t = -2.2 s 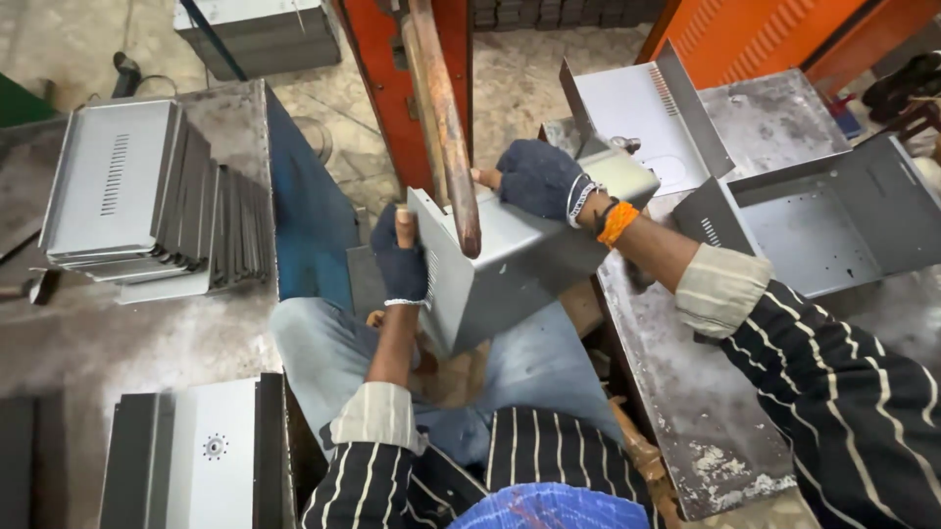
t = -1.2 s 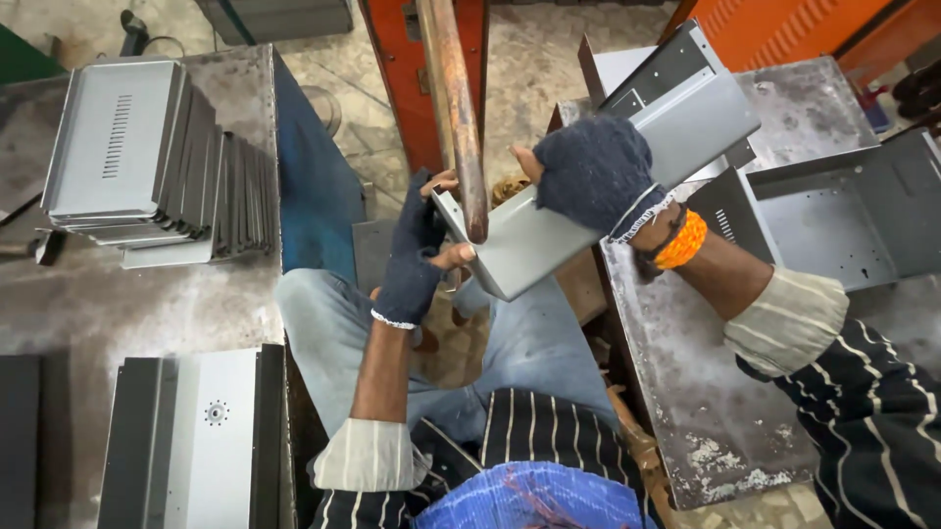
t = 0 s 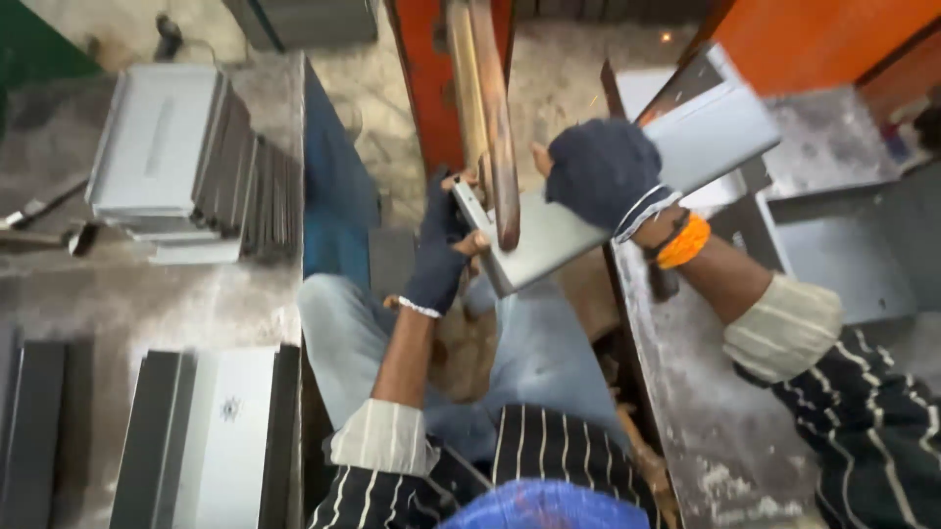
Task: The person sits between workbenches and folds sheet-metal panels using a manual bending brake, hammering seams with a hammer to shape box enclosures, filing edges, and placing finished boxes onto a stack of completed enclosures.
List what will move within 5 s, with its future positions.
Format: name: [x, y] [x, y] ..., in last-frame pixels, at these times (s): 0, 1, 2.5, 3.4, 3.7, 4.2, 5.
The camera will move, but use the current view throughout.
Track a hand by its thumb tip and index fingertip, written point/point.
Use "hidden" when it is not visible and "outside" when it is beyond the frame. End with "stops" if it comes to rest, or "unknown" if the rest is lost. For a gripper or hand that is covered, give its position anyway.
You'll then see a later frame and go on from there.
grey sheet-metal box enclosure: [617, 184] [637, 220] [331, 212] [334, 214] [331, 206] [353, 192] [509, 375]
left hand: [490, 236]/[467, 180] [396, 221]/[472, 197] [447, 211]/[429, 211] [446, 210]/[433, 209] [450, 195]/[430, 200] [468, 171]/[449, 170] [583, 300]/[552, 332]
right hand: [537, 149]/[571, 166] [542, 198]/[576, 215] [501, 276]/[522, 192] [501, 271]/[520, 198] [506, 260]/[526, 185] [526, 212]/[529, 171] [669, 251]/[629, 233]

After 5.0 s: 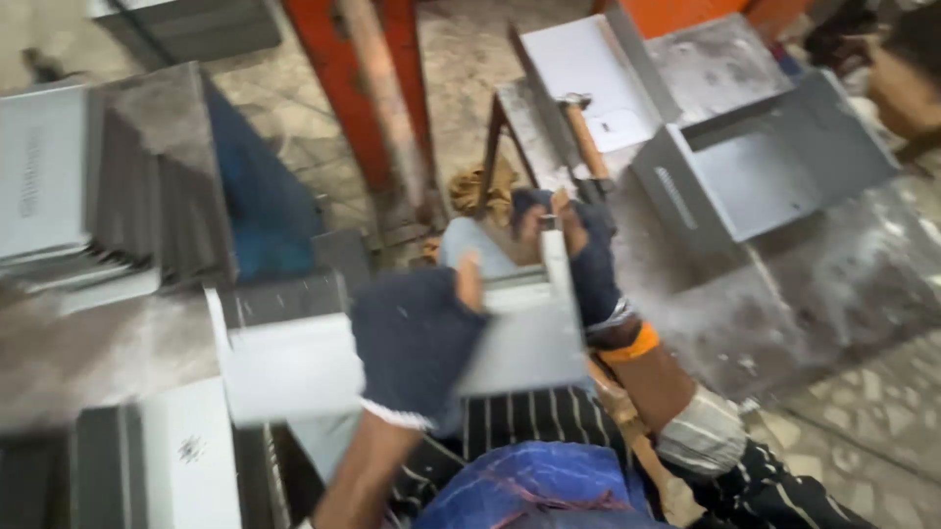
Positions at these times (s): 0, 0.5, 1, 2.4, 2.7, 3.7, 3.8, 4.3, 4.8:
grey sheet-metal box enclosure: [397, 338] [763, 148] [761, 153] [728, 157] stops
folded sheet-metal panel with ring of holes: [176, 458] [176, 458] [176, 458] [328, 178] [646, 148] [470, 173] [467, 170] [465, 163] [453, 176]
vented sheet-metal end plate: [32, 173] [32, 173] [32, 173] [32, 173] [32, 173] [16, 185] [63, 150] [250, 280] [347, 277]
left hand: [476, 259]/[458, 297] [740, 329]/[768, 292] [302, 355]/[298, 327] [239, 407]/[102, 391] [583, 321]/[569, 295] [81, 183]/[66, 174] [104, 169]/[86, 160] [266, 291]/[318, 274] [329, 284]/[375, 299]
right hand: [561, 203]/[525, 194] outside [800, 179]/[817, 197] [466, 309]/[521, 228] [595, 267]/[568, 265] [469, 294]/[459, 278] [461, 300]/[454, 281] [467, 275]/[461, 261] [442, 304]/[440, 276]

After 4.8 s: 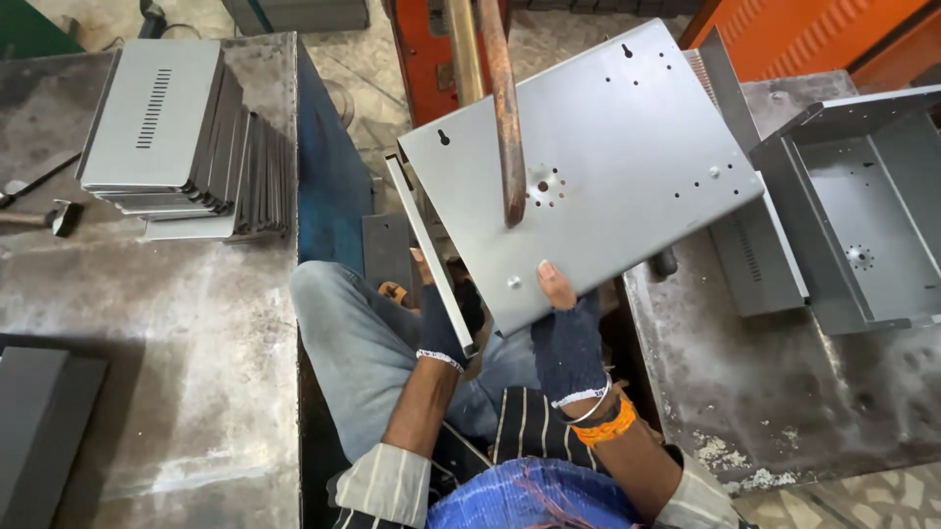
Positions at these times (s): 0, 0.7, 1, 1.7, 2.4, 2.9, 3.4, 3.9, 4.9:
folded sheet-metal panel with ring of holes: [578, 173] [568, 172] [580, 174] [574, 170] [589, 95] [599, 97] [599, 107] [592, 133] [587, 116]
vented sheet-metal end plate: [429, 253] [426, 291] [449, 264] [445, 228] [460, 144] [470, 171] [479, 198] [487, 221] [570, 242]
left hand: [416, 256]/[456, 280] [392, 264]/[428, 277] [418, 234]/[462, 246] [424, 202]/[474, 187] [517, 248]/[451, 142] [525, 243]/[464, 127] [522, 254]/[463, 140] [445, 201]/[410, 163] [475, 212]/[491, 189]
right hand: [533, 298]/[534, 270] [542, 280]/[541, 264] [552, 280]/[548, 267] [547, 304]/[541, 268] [564, 176]/[552, 177] [569, 187]/[561, 168] [566, 191]/[565, 187] [595, 230]/[591, 214] [680, 173]/[652, 171]

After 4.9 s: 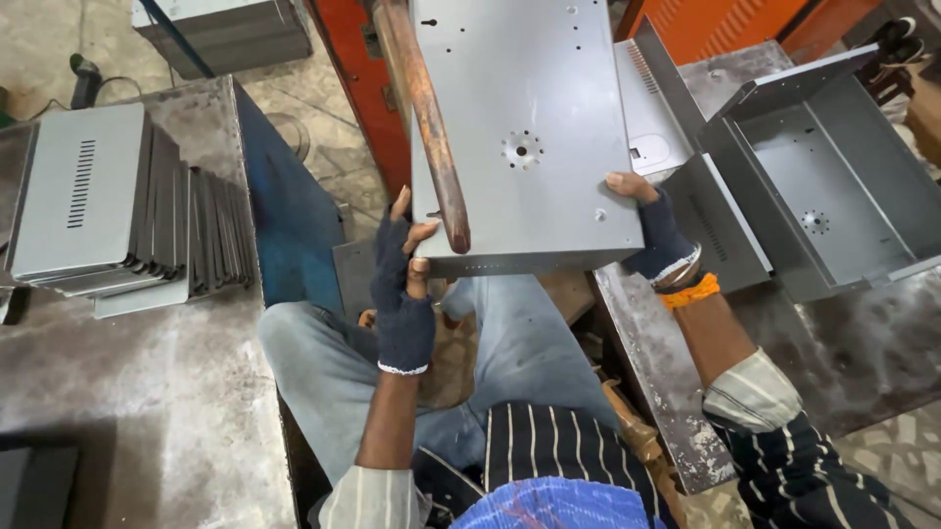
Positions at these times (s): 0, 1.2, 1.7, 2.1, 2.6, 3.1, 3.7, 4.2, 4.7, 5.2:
folded sheet-metal panel with ring of holes: [522, 132] [534, 135] [529, 120] [530, 120] [486, 138] [452, 135] [435, 138] [480, 150] [479, 203] [489, 237]
vented sheet-metal end plate: [522, 264] [534, 262] [549, 246] [560, 241] [495, 267] [467, 269] [439, 270] [480, 272] [426, 285] [432, 287]
left hand: [419, 254]/[434, 224] [429, 256]/[439, 231] [469, 257]/[441, 215] [478, 264]/[448, 226] [407, 268]/[387, 234] [375, 282]/[361, 257] [352, 281]/[357, 292] [398, 278]/[385, 263] [424, 242]/[369, 232] [428, 232]/[366, 214]
right hand: [621, 176]/[595, 176] [624, 182]/[596, 180] [625, 140]/[595, 146] [627, 137]/[600, 144] [602, 166]/[603, 135] [543, 182]/[521, 180] [521, 191]/[494, 188] [572, 188]/[552, 181] [521, 221]/[506, 224] [512, 157]/[522, 118]

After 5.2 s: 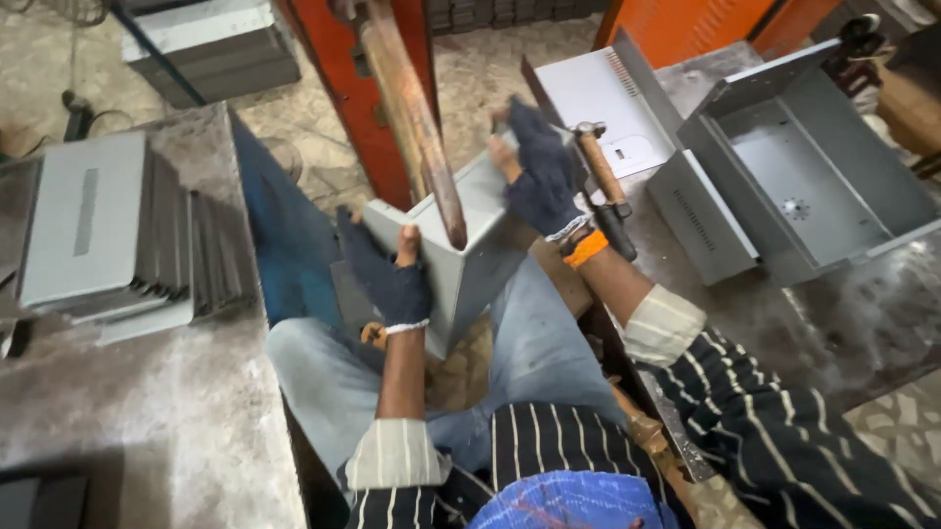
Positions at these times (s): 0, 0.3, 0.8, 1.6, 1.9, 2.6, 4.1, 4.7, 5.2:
folded sheet-metal panel with ring of holes: [470, 228] [469, 216] [475, 221] [468, 218] [474, 215] [488, 199] [433, 165] stops
wooden-handled ball-peen hammer: [601, 168] [592, 160] [608, 187] [504, 294] [519, 290] [511, 285] [598, 296] [599, 324] [602, 305]
left hand: [410, 224]/[350, 211] [399, 231]/[354, 229] [348, 253]/[343, 235] [336, 246]/[347, 248] [347, 254]/[354, 253] [368, 274]/[410, 280] [457, 273]/[437, 260] [472, 278]/[449, 253] [447, 267]/[435, 253]
right hand: [488, 149]/[497, 112] [584, 173]/[620, 147] [605, 221]/[598, 220] [493, 282]/[490, 263] [484, 289]/[484, 268] [478, 285]/[480, 265] [569, 298]/[573, 271] [607, 290]/[578, 297] [571, 312]/[585, 282]

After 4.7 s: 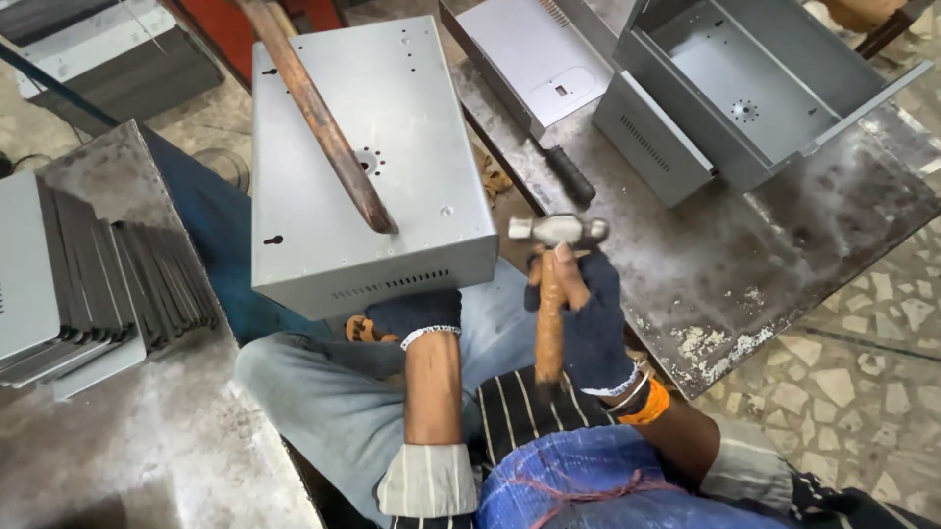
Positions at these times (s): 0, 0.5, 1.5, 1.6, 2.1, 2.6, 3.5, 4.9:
folded sheet-metal panel with ring of holes: [368, 150] [368, 151] [435, 176] [448, 192] [460, 178] [497, 139] [505, 132] [487, 142]
vented sheet-metal end plate: [379, 282] [381, 282] [408, 288] [405, 290] [375, 255] [391, 250] [393, 249] [390, 256]
wooden-handled ball-peen hammer: [553, 287] [553, 267] [535, 134] [534, 124] hidden hidden hidden hidden
left hand: [436, 260]/[408, 239] [407, 254]/[394, 243] [352, 287]/[370, 266] [345, 269]/[358, 257] [319, 223]/[331, 183] [404, 254]/[355, 191] [401, 255]/[362, 200] [299, 251]/[360, 201]
right hand: [560, 248]/[535, 261] [531, 278]/[538, 244] [454, 98]/[446, 63] [420, 149]/[405, 104] [382, 155]/[431, 168] [398, 166]/[449, 168] [400, 171]/[446, 178] [388, 163]/[434, 175]

